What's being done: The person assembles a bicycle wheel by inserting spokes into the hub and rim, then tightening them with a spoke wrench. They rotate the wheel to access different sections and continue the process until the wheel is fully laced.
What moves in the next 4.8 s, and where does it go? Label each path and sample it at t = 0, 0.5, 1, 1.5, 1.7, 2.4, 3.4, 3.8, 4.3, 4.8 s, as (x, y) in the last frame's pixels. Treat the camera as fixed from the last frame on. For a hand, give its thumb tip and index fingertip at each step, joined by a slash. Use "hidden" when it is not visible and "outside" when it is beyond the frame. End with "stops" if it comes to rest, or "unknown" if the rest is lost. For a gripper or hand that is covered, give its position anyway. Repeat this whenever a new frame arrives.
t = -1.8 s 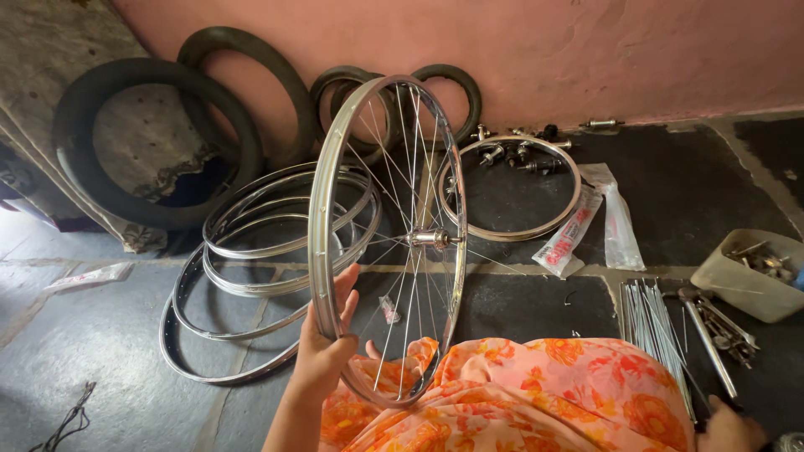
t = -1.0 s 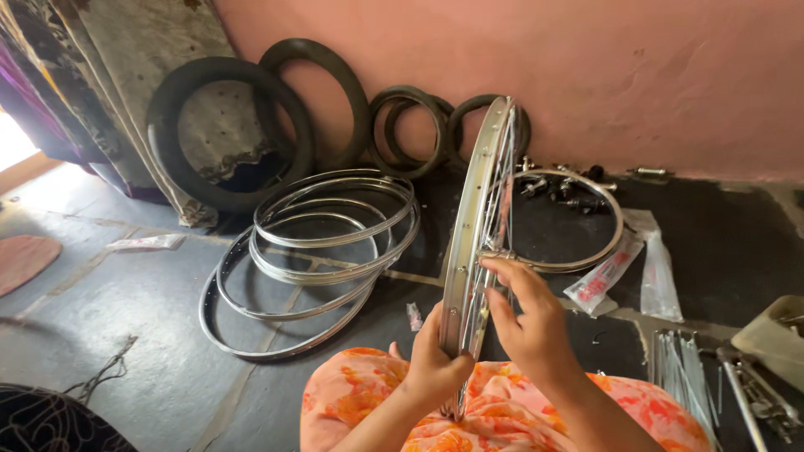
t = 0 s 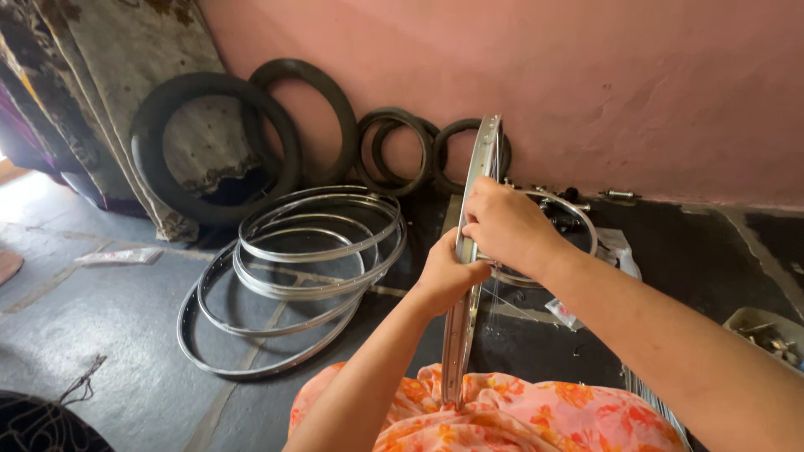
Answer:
silver spoked bicycle wheel: (472, 261) (469, 259) (470, 257) (462, 259) (455, 257) (446, 248) (437, 246) (443, 246) (439, 254) (437, 264)
left hand: (487, 264)/(483, 246) (477, 260)/(479, 244) (478, 265)/(479, 246) (454, 277)/(459, 254) (428, 285)/(439, 249) (353, 294)/(381, 240) (336, 290)/(359, 237) (350, 281)/(363, 231) (372, 302)/(378, 244) (363, 334)/(376, 264)
right hand: (467, 229)/(476, 225) (456, 230)/(464, 223) (458, 230)/(464, 223) (450, 251)/(451, 244) (444, 254)/(425, 239) (481, 266)/(485, 263) (488, 268)/(482, 251) (497, 299)/(471, 258) (502, 242)/(520, 227) (496, 250)/(500, 238)

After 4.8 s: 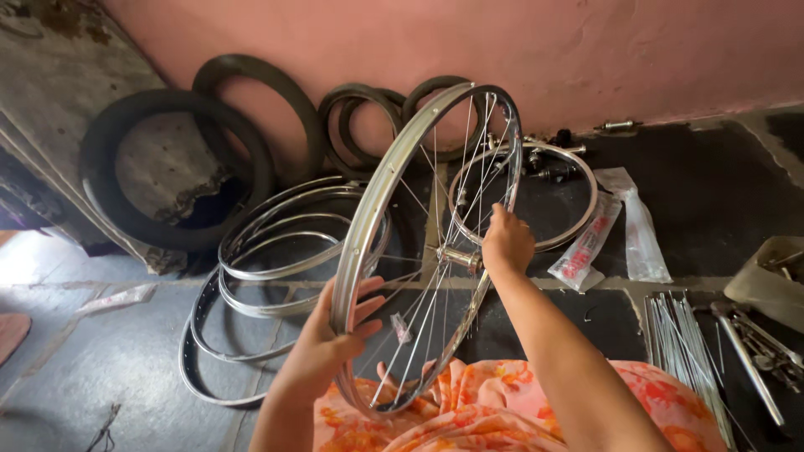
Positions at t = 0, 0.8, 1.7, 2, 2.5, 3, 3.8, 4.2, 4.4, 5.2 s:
silver spoked bicycle wheel: (428, 250) (428, 255) (428, 265) (430, 267) (473, 259) (456, 270) (471, 263) (475, 262) (468, 263) (448, 254)
left hand: (358, 346)/(359, 268) (386, 348)/(375, 273) (400, 307)/(366, 248) (410, 301)/(384, 239) (474, 312)/(446, 240) (460, 311)/(435, 236) (477, 310)/(448, 234) (477, 312)/(451, 235) (474, 313)/(444, 234) (427, 307)/(406, 232)
right hand: (492, 218)/(495, 204) (491, 214)/(500, 194) (432, 302)/(416, 293) (430, 295)/(429, 249) (492, 176)/(488, 170) (470, 197)/(470, 189) (467, 193)/(466, 195) (468, 191)/(472, 189) (458, 200)/(464, 197) (419, 200)/(427, 190)

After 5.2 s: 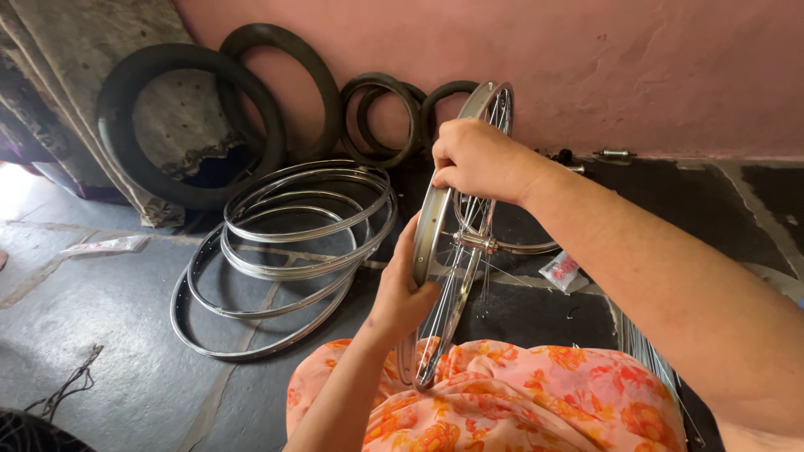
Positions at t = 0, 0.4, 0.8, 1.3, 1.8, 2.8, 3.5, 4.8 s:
silver spoked bicycle wheel: (456, 236) (468, 239) (481, 239) (469, 239) (447, 233) (444, 235) (427, 230) (490, 231)
left hand: (429, 282)/(420, 210) (442, 286)/(436, 213) (485, 276)/(464, 207) (469, 275)/(448, 206) (420, 279)/(405, 212) (412, 290)/(397, 219) (365, 295)/(358, 224) (534, 282)/(496, 212)
right hand: (436, 182)/(445, 175) (457, 187)/(464, 179) (483, 174)/(487, 172) (465, 176)/(473, 173) (419, 182)/(432, 174) (403, 188)/(405, 183) (485, 246)/(481, 247) (510, 161)/(504, 157)

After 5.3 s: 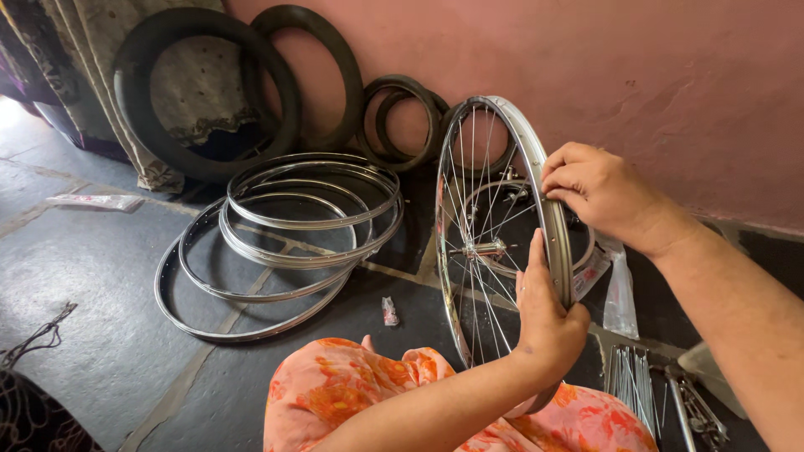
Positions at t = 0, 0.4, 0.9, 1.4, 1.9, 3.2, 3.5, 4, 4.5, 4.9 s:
left hand: (573, 306)/(533, 231) (585, 305)/(544, 235) (528, 209)/(543, 206) (526, 234)/(533, 238) (532, 246)/(536, 248) (533, 247)/(542, 247) (549, 277)/(548, 247) (561, 290)/(548, 231) (564, 291)/(551, 232) (564, 298)/(549, 238)
right hand: (549, 195)/(545, 187) (562, 191)/(557, 186) (551, 208)/(548, 201) (555, 227)/(550, 219) (553, 237)/(551, 228) (556, 250)/(548, 233) (566, 251)/(552, 234) (561, 251)/(549, 233) (574, 259)/(557, 243) (576, 264)/(557, 246)

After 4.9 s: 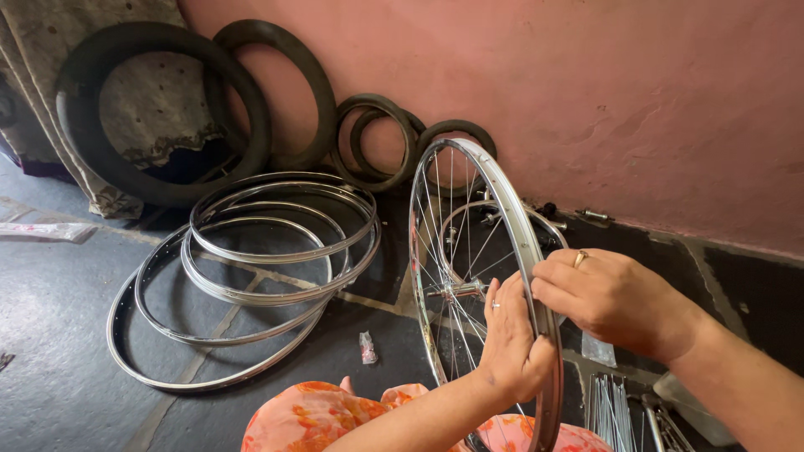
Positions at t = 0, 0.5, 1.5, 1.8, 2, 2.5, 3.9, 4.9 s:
silver spoked bicycle wheel: (484, 293) (485, 293) (486, 293) (487, 294) (485, 293) (481, 293) (413, 274) (413, 258)
left hand: (546, 335)/(530, 273) (545, 338)/(532, 275) (551, 341)/(533, 277) (549, 350)/(531, 281) (549, 345)/(532, 280) (540, 344)/(529, 279) (387, 282)/(408, 232) (337, 264)/(364, 214)
right hand: (557, 305)/(539, 287) (556, 305)/(538, 285) (568, 310)/(546, 291) (561, 314)/(540, 296) (563, 310)/(542, 290) (547, 307)/(532, 290) (504, 365)/(507, 331) (444, 293)/(443, 275)

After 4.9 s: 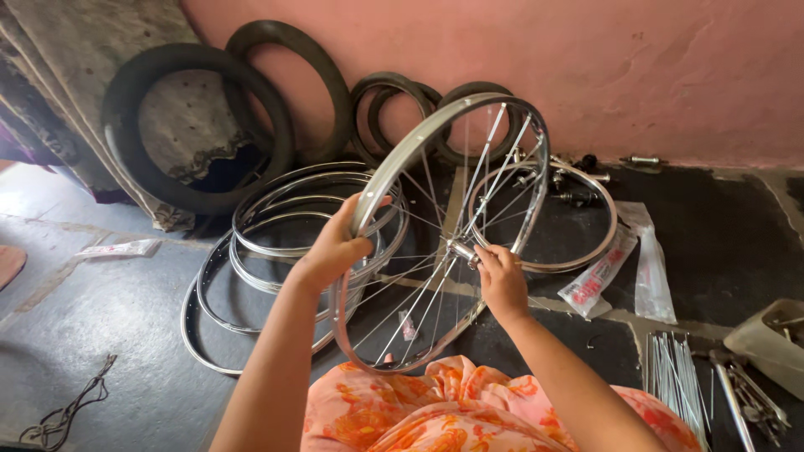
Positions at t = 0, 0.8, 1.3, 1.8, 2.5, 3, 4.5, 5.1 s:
silver spoked bicycle wheel: (442, 235) (463, 232) (458, 235) (460, 233) (451, 235) (452, 236) (451, 226) (463, 231)
left hand: (366, 250)/(386, 199) (415, 225)/(422, 176) (408, 231)/(413, 176) (402, 223)/(407, 174) (367, 315)/(360, 276) (388, 289)/(357, 250) (355, 242)/(348, 211) (382, 277)/(369, 243)
right hand: (481, 265)/(477, 247) (389, 281)/(382, 272) (402, 285)/(398, 275) (502, 233)/(501, 226) (496, 257)/(495, 254) (490, 265)/(489, 260) (541, 232)/(540, 235) (473, 244)/(470, 235)

